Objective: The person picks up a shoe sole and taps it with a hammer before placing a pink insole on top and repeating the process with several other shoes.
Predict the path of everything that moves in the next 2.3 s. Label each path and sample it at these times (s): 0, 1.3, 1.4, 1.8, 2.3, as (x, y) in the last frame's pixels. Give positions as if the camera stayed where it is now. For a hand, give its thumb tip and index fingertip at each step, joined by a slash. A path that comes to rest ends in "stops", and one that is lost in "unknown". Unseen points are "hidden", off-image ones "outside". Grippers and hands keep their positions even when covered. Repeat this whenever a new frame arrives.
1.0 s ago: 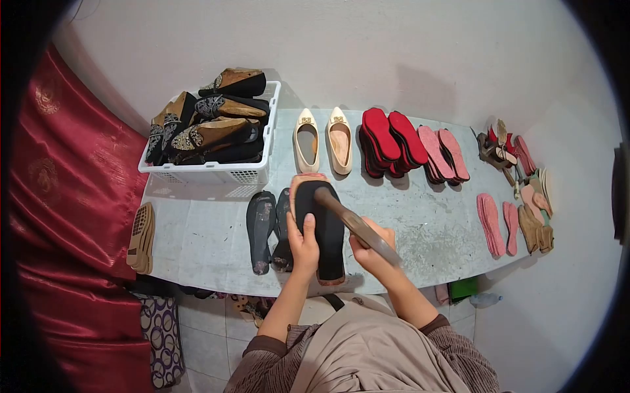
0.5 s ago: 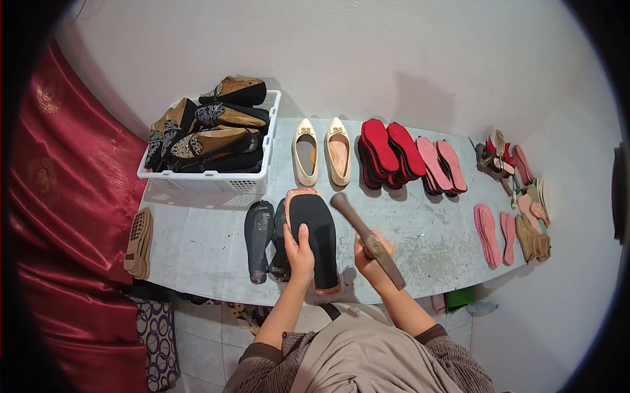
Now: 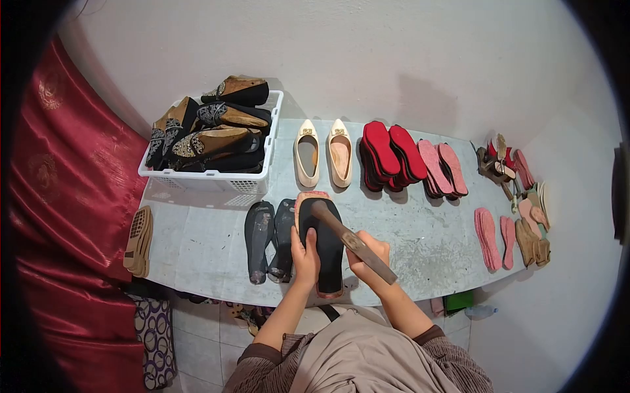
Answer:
metal-headed hammer: (356, 245) (363, 267) (356, 269) (358, 265) (377, 279)
left hand: (310, 227)/(304, 218) (303, 226)/(288, 220) (301, 228)/(285, 223) (303, 227)/(289, 219) (308, 228)/(298, 221)
right hand: (349, 246)/(353, 244) (354, 268)/(356, 267) (352, 269)/(353, 268) (357, 270)/(357, 269) (361, 272)/(367, 273)

